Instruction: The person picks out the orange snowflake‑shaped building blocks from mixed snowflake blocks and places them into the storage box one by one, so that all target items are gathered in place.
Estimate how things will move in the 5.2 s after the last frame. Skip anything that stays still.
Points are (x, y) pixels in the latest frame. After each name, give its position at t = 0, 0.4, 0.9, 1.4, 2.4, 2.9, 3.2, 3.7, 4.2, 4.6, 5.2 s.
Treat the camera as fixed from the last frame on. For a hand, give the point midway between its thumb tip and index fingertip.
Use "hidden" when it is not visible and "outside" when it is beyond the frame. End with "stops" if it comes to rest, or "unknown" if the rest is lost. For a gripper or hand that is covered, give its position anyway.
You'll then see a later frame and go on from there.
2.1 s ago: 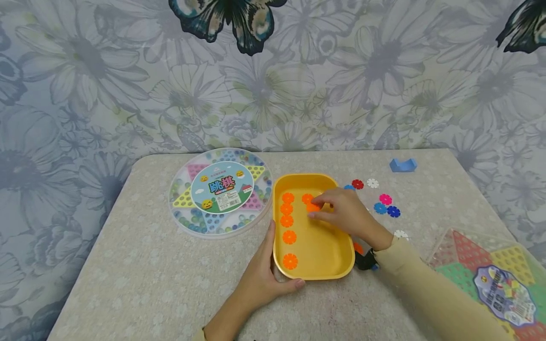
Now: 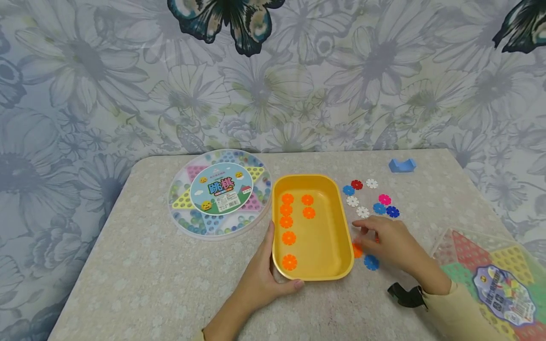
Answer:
orange snowflake block: (357, 251) (357, 251) (359, 251) (359, 247) (327, 216) (319, 223) (316, 227) stops
right hand: (345, 232) (346, 252) (345, 254) (346, 249) (318, 219) (310, 226) (307, 230) (306, 232) (304, 229) (305, 227) (347, 199)

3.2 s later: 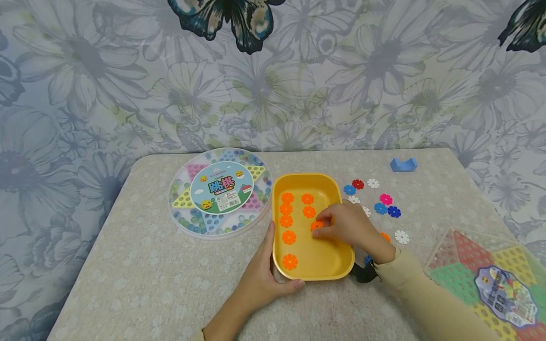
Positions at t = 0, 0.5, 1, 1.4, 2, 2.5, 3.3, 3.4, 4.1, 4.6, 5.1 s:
orange snowflake block: (385, 238) (385, 238) (385, 238) (385, 238) (385, 238) (383, 239) (373, 240) (371, 239) (368, 233) (353, 218) (330, 228)
right hand: (308, 229) (307, 232) (305, 229) (306, 227) (348, 199) (374, 239) (364, 240) (363, 239) (358, 234) (345, 219) (323, 231)

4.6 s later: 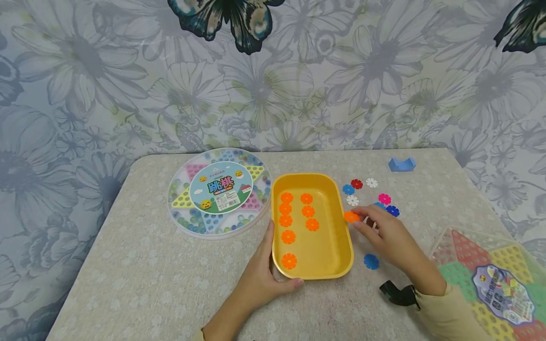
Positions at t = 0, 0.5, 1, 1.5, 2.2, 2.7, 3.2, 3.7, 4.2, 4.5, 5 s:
orange snowflake block: (352, 217) (329, 227) (312, 236) (309, 239) stops
right hand: (344, 219) (322, 230) (304, 239) (303, 245) (345, 199) (379, 204) (359, 220) (342, 205) (321, 187) (320, 189) (327, 192)

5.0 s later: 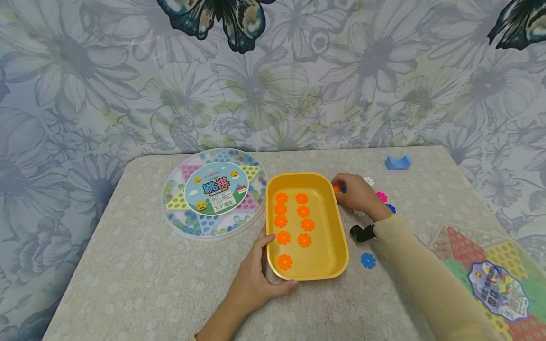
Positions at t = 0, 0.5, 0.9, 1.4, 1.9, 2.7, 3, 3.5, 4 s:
orange snowflake block: (336, 189) (340, 197) (348, 196) (343, 212) (324, 241) (315, 256) stops
right hand: (324, 191) (330, 198) (337, 198) (332, 216) (313, 244) (304, 260) (304, 264) stops

